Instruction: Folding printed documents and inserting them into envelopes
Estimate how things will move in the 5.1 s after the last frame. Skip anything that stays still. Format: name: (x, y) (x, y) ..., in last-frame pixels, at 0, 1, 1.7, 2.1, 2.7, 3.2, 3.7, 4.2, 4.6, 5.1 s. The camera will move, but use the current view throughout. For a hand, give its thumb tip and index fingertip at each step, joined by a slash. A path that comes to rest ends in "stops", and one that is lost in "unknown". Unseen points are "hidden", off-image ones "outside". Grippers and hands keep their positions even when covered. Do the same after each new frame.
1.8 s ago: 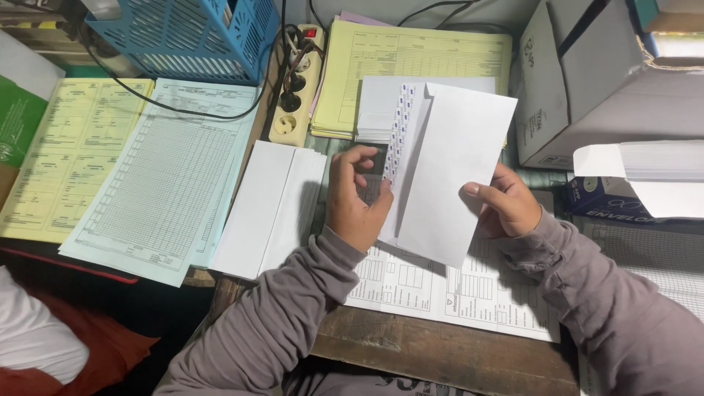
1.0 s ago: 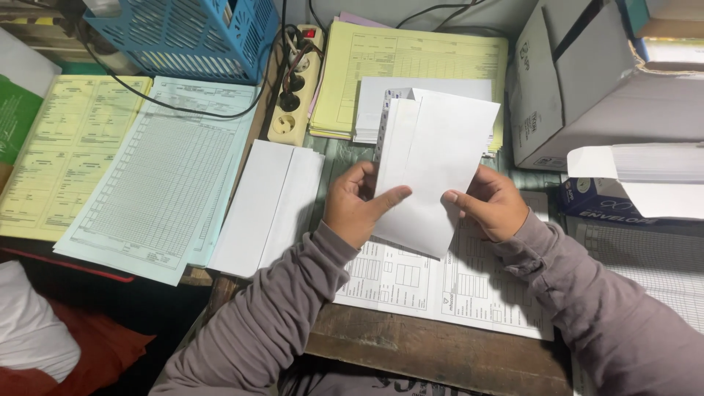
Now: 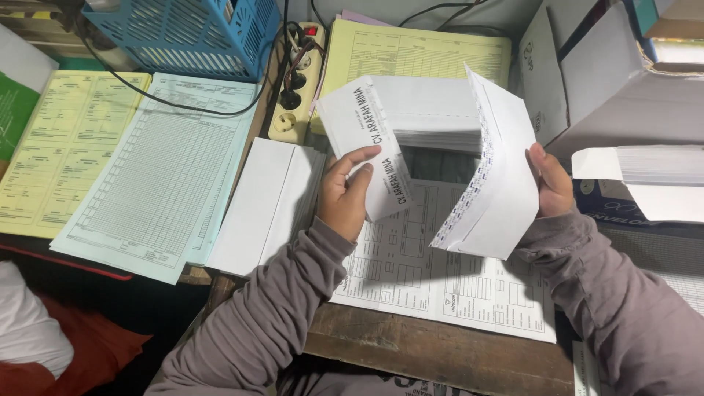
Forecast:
white envelope: (497, 171) (449, 196) (338, 182) (200, 170) (261, 207) (268, 204) (262, 212) stops
CV. Arafah Mina receipt sheet: (365, 148) (399, 152) (424, 169) (422, 165) (418, 167) (418, 175) (426, 187) (433, 189) (437, 190) (441, 188)
left hand: (370, 169)/(381, 149) (409, 193)/(400, 191) (281, 216)/(302, 216) (222, 215)/(197, 192) (285, 231)/(288, 218) (294, 230)/(296, 213) (419, 206)/(405, 168) (426, 205)/(394, 170) (424, 200)/(409, 170) (434, 201)/(420, 178)
right hand: (534, 148)/(497, 141) (461, 180)/(443, 171) (482, 184)/(440, 163) (477, 179)/(439, 161) (472, 188)/(436, 164) (461, 192)/(438, 167) (448, 191)/(459, 148) (455, 200)/(454, 173) (454, 208)/(446, 176) (456, 212)/(439, 160)

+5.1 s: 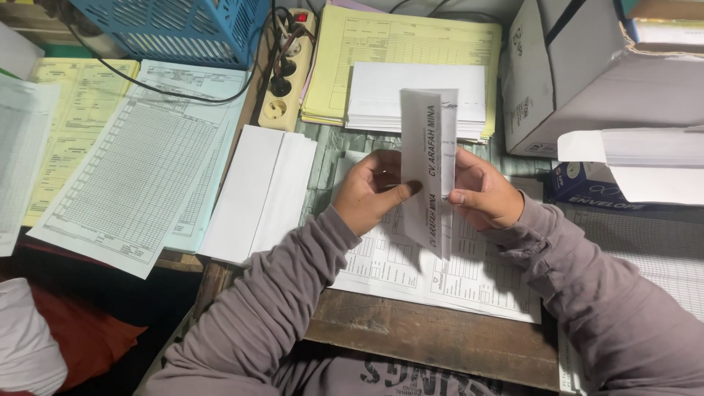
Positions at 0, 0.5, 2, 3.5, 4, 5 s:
CV. Arafah Mina receipt sheet: (429, 173) (436, 171) (453, 187) (441, 238) (436, 237) (431, 242)
left hand: (421, 186)/(408, 164) (408, 170)/(399, 161) (318, 157)/(299, 155) (420, 284)/(441, 223) (430, 278)/(415, 195) (412, 216)/(391, 168)
right hand: (443, 197)/(428, 145) (467, 188)/(461, 174) (608, 178)/(627, 165) (462, 247)/(460, 200) (434, 258)/(459, 197) (446, 252)/(446, 199)

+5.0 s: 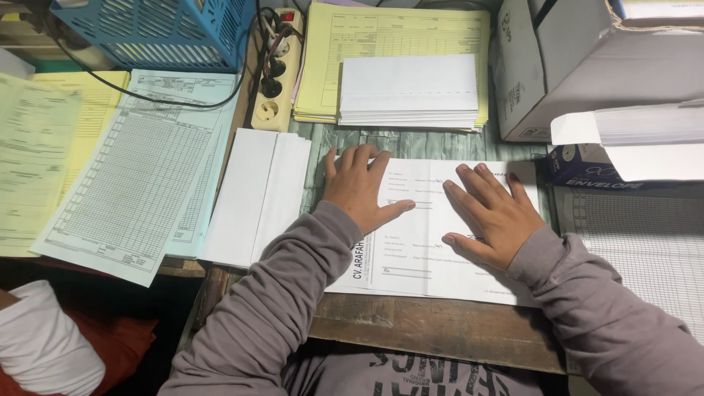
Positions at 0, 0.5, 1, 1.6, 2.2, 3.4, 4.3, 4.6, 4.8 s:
CV. Arafah Mina receipt sheet: (431, 229) (432, 231) (432, 231) (436, 231) (431, 232) (420, 244) stops
left hand: (410, 204)/(387, 158) (419, 211)/(397, 156) (443, 256)/(421, 169) (394, 326)/(401, 214) (353, 291)/(347, 215) (369, 268)/(354, 220) (449, 273)/(442, 199) (448, 281)/(442, 202) (447, 284)/(442, 204)
right hand: (446, 238)/(444, 186) (452, 215)/(460, 163) (450, 218)/(458, 164) (447, 225)/(447, 171) (454, 227)/(449, 182) stops

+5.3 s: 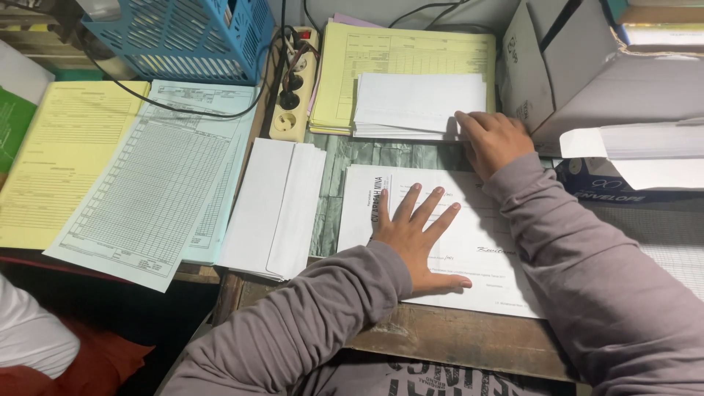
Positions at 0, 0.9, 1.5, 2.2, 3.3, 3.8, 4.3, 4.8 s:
white envelope: (419, 102) (434, 189) (444, 174) (441, 179) (465, 145) (464, 151) (442, 167) (447, 165)
folded printed form with tables: hidden hidden hidden hidden (377, 150) (399, 166) (391, 157) (383, 149)
left hand: (468, 286)/(456, 208) (403, 190)/(408, 179) (398, 174)/(394, 149) (417, 184)/(403, 172) (363, 155)/(353, 150) (386, 171)/(397, 165) (399, 173)/(407, 163) (382, 171)/(389, 172)
right hand: (469, 142)/(460, 118) (447, 172)/(447, 148) (474, 163)/(464, 151) (464, 162)/(456, 152) (493, 141)/(491, 129) (495, 146)/(487, 136) (452, 164)/(462, 145) (458, 156)/(465, 138)

